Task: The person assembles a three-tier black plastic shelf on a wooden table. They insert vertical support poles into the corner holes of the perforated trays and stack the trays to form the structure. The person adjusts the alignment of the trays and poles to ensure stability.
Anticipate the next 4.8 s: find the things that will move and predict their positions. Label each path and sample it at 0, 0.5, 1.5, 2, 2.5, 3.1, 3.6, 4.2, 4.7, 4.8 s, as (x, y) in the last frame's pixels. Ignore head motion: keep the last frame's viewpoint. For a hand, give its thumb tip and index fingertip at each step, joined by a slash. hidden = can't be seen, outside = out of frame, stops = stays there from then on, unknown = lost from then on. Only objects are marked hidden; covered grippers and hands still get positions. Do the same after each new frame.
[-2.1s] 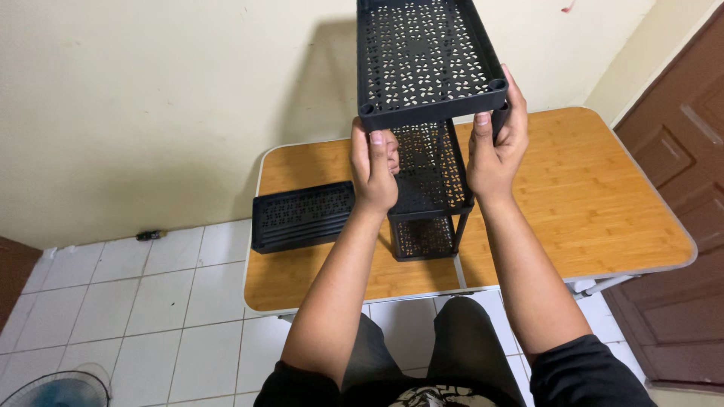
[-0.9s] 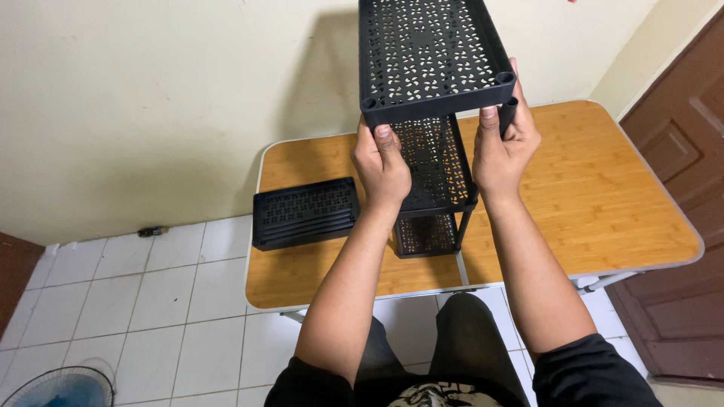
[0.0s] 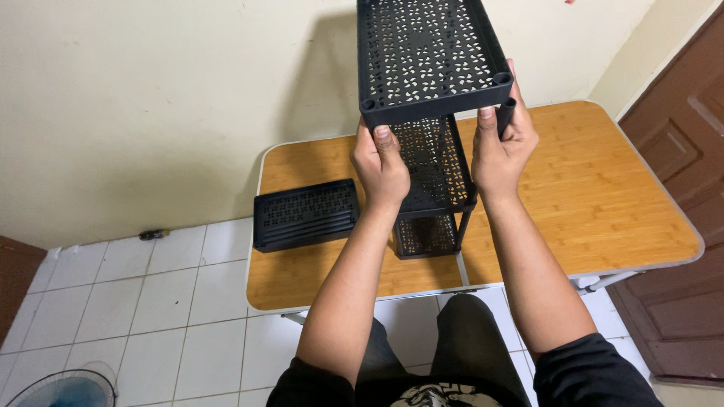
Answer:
black perforated plastic tray: (427, 46) (433, 53) (450, 52) (450, 58) (461, 55) (460, 49) (452, 45) (455, 44) stops
black two-tier plastic rack with poles: (431, 167) (436, 172) (451, 179) (450, 173) (461, 175) (469, 167) (471, 169) (477, 165) stops
left hand: (383, 125)/(392, 108) (401, 127)/(410, 116) (465, 156)/(465, 138) (425, 129)/(421, 94) (488, 120)/(502, 82) (505, 114)/(505, 87) (515, 111)/(510, 84) (523, 112)/(508, 87) (520, 111)/(514, 86) (522, 111)/(515, 85)
right hand: (483, 101)/(509, 63) (511, 94)/(515, 56) (468, 149)/(493, 124) (471, 137)/(497, 106) (516, 122)/(533, 105) (528, 121)/(577, 79) (523, 120)/(573, 79) (525, 117)/(575, 83) stops

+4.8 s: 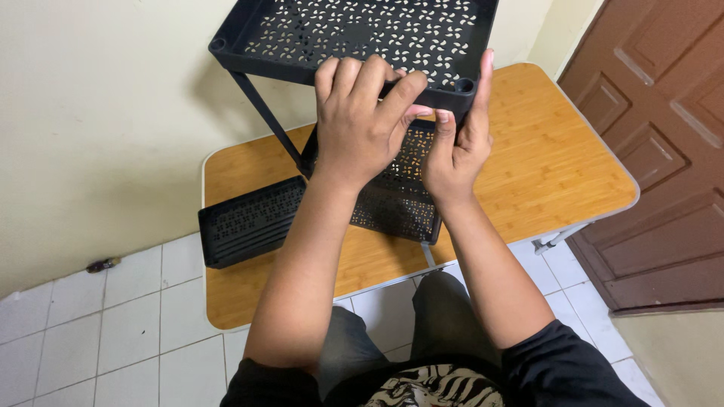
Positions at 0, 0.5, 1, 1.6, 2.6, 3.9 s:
black perforated plastic tray: (358, 35) (359, 37) (358, 37) (363, 41) (358, 27) (358, 16)
black two-tier plastic rack with poles: (400, 162) (401, 164) (398, 165) (375, 163) (376, 158) (378, 145)
left hand: (433, 104)/(422, 77) (434, 100)/(426, 78) (435, 101)/(420, 71) (282, 36)/(258, 13) (257, 51)/(268, 60) (262, 35)/(291, 56)
right hand: (446, 105)/(488, 67) (446, 103)/(489, 67) (444, 103)/(487, 64) (455, 95)/(484, 54) (482, 13)/outside outside

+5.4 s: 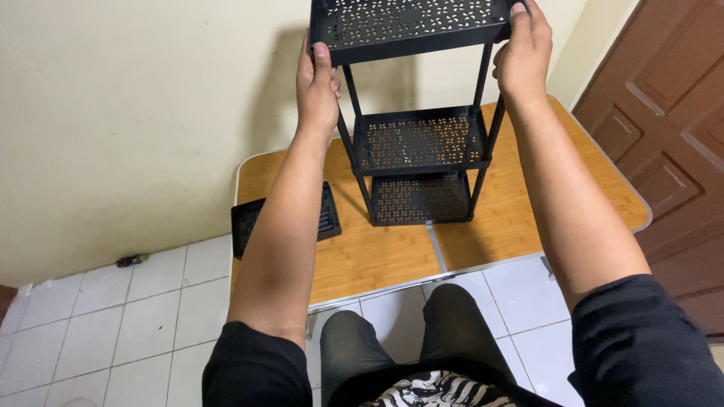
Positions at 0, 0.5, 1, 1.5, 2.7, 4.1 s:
black perforated plastic tray: (409, 19) (401, 10) (366, 14) (265, 41) (169, 137) (244, 209)
left hand: (320, 45)/(317, 24) (303, 31)/(296, 8) (251, 25)/outside (136, 59)/(134, 34) (93, 184)/(86, 170) (201, 240)/(196, 233)
right hand: (520, 7)/outside outside/(509, 5) outside (382, 2)/(381, 13) (251, 141)/(258, 113) (296, 217)/(299, 200)

